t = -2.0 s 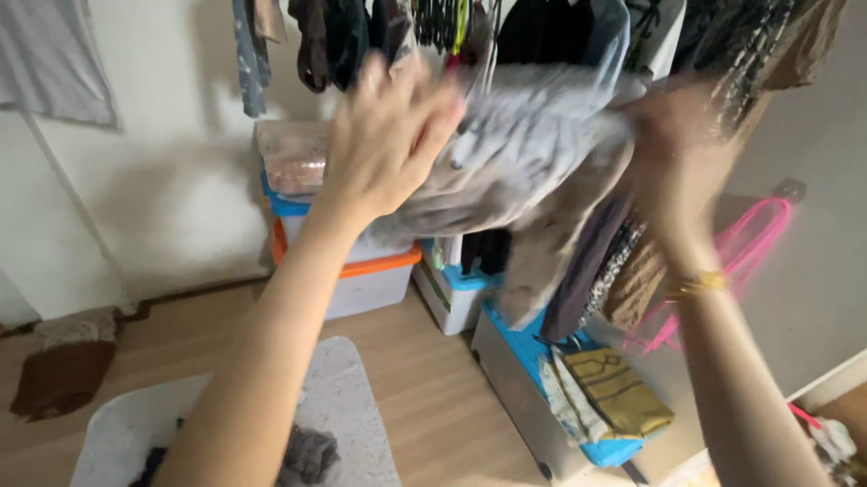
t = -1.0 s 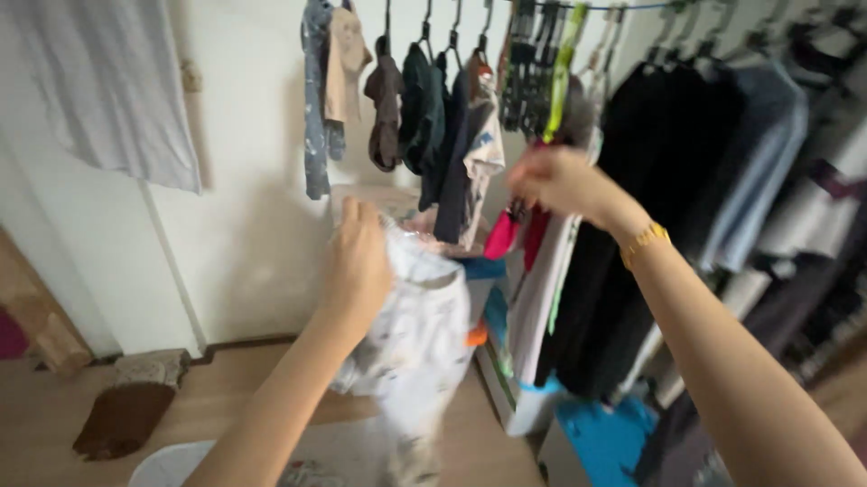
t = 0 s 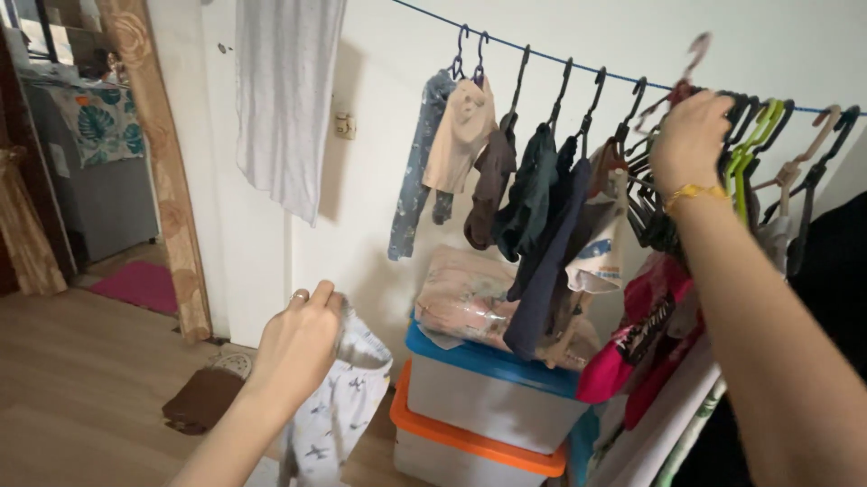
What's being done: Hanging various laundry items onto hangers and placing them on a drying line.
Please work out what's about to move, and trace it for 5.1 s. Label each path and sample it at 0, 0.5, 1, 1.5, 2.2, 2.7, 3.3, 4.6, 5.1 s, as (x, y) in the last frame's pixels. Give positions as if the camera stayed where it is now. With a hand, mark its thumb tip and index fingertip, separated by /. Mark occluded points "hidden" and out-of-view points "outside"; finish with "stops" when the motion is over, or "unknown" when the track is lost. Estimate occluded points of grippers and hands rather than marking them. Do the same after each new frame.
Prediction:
light grey patterned baby pants: (336, 399) (328, 379) (224, 428) (62, 370) (62, 300) (111, 275) (177, 267) (432, 123) (470, 156)
red hanger with heart shape: (677, 97) (571, 262) (293, 403) (233, 291) (113, 222) (141, 193) (194, 193) (455, 5) (509, 34)
left hand: (315, 328)/(327, 311) (277, 301)/(299, 270) (171, 310)/(195, 281) outside outside (20, 111)/(41, 130) (148, 124)/(158, 139) (282, 261)/(304, 251) unknown
right hand: (690, 124)/(706, 113) (721, 383)/(713, 392) outside (85, 395)/(102, 383) outside outside/(9, 237) (40, 248)/(64, 240) (372, 31)/(385, 33) (444, 37)/(450, 54)

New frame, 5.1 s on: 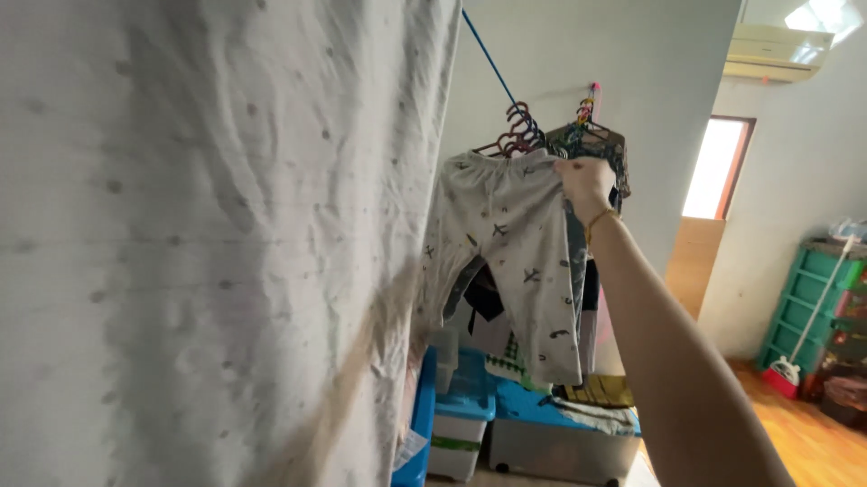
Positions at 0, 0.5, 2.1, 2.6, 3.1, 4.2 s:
light grey patterned baby pants: (504, 230) (481, 301) stops
red hanger with heart shape: (509, 143) (479, 134) hidden hidden hidden hidden
right hand: (556, 160)/(564, 170) (613, 329)/(621, 333) outside outside outside outside

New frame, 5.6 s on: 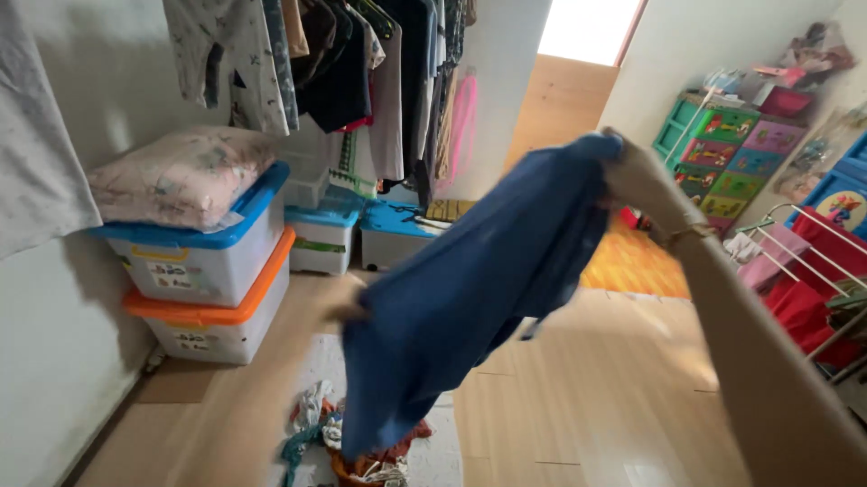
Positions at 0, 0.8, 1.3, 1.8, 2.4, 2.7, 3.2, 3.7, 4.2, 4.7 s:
blue scarf cloth: (467, 284) (486, 252) (502, 258) (499, 313) (570, 280) (614, 254) (663, 215) (618, 160) (581, 125) (554, 110)
left hand: (376, 277)/(373, 263) (284, 120)/(297, 109) (266, 127)/(282, 114) (340, 152)/(344, 143) (642, 104)/(659, 114) (692, 152)/(665, 150) (601, 160)/(585, 146) (600, 74)/(582, 54) (576, 44)/(556, 42) (537, 36)/(523, 37)
right hand: (595, 166)/(586, 151) (762, 144)/(751, 143) (833, 151)/(830, 154) (751, 215)/(751, 205) (654, 133)/(661, 111) (708, 100)/(711, 99) (762, 99)/(769, 97) (722, 88)/(715, 90) (652, 48)/(644, 46) (608, 32)/(605, 30)

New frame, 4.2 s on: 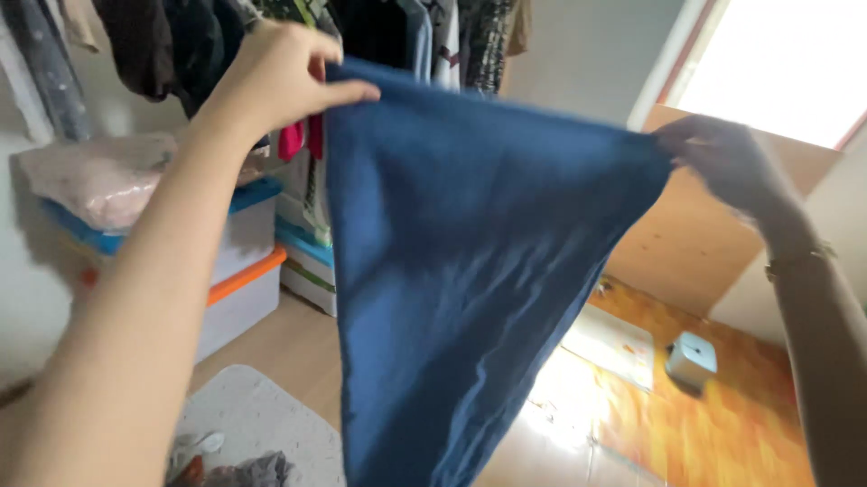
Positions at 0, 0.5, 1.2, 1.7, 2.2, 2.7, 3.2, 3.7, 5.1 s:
blue scarf cloth: (461, 250) (458, 203) (405, 186) (402, 161) (391, 144) (383, 145) (377, 219) (374, 175) (239, 150)
left hand: (374, 85)/(329, 73) (369, 64)/(342, 63) (386, 47)/(397, 53) (380, 91)/(345, 60) (354, 72)/(343, 56) (326, 213)/(326, 219) (337, 159)/(344, 177) (337, 119)/(340, 128) (189, 120)/(196, 150)
right hand: (682, 133)/(670, 126) (607, 86)/(608, 82) (453, 54)/(439, 60) (444, 48)/(445, 54) (440, 44)/(435, 54) (431, 172)/(382, 189) (411, 150)/(392, 160) (388, 100)/(382, 115) (258, 16)/(263, 6)

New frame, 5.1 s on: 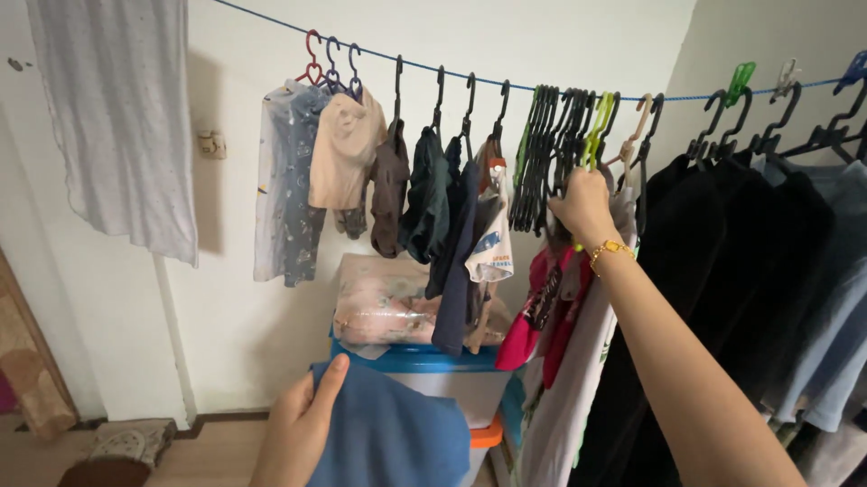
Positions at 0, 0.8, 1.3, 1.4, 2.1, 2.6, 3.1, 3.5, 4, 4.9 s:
blue scarf cloth: (386, 430) (374, 437) (367, 463) (366, 471) (501, 466) outside outside outside outside outside
black plastic hanger: hidden (575, 153) (587, 152) (606, 173) outside outside outside outside outside (720, 452)
left hand: (338, 363)/(328, 407) (323, 369)/(312, 414) (320, 369)/(317, 409) (329, 359)/(324, 401) (516, 294)/(529, 325) (624, 317)/(637, 357) (630, 353)/(651, 391) outside outside (538, 486)/outside
right hand: (555, 199)/(568, 186) (559, 172)/(576, 182) (594, 177)/(598, 189) (618, 215)/(615, 224) outside outside outside outside outside outside

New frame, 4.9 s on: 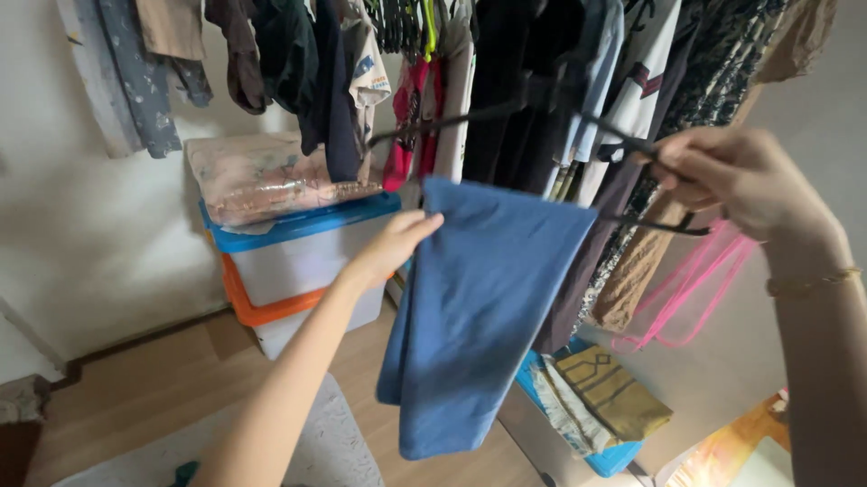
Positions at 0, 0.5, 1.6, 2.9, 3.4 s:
blue scarf cloth: (481, 304) (524, 264) (470, 163) (468, 102) (468, 102)
black plastic hanger: (542, 135) (593, 134) outside outside outside
left hand: (440, 214)/(448, 226) (462, 154)/(459, 150) (454, 145)/(457, 136) (451, 217)/(447, 201) (394, 301)/(391, 287)
right hand: (673, 154)/(659, 171) (674, 151)/(660, 176) (519, 36)/(515, 37) (440, 173)/(448, 153) (414, 299)/(416, 298)

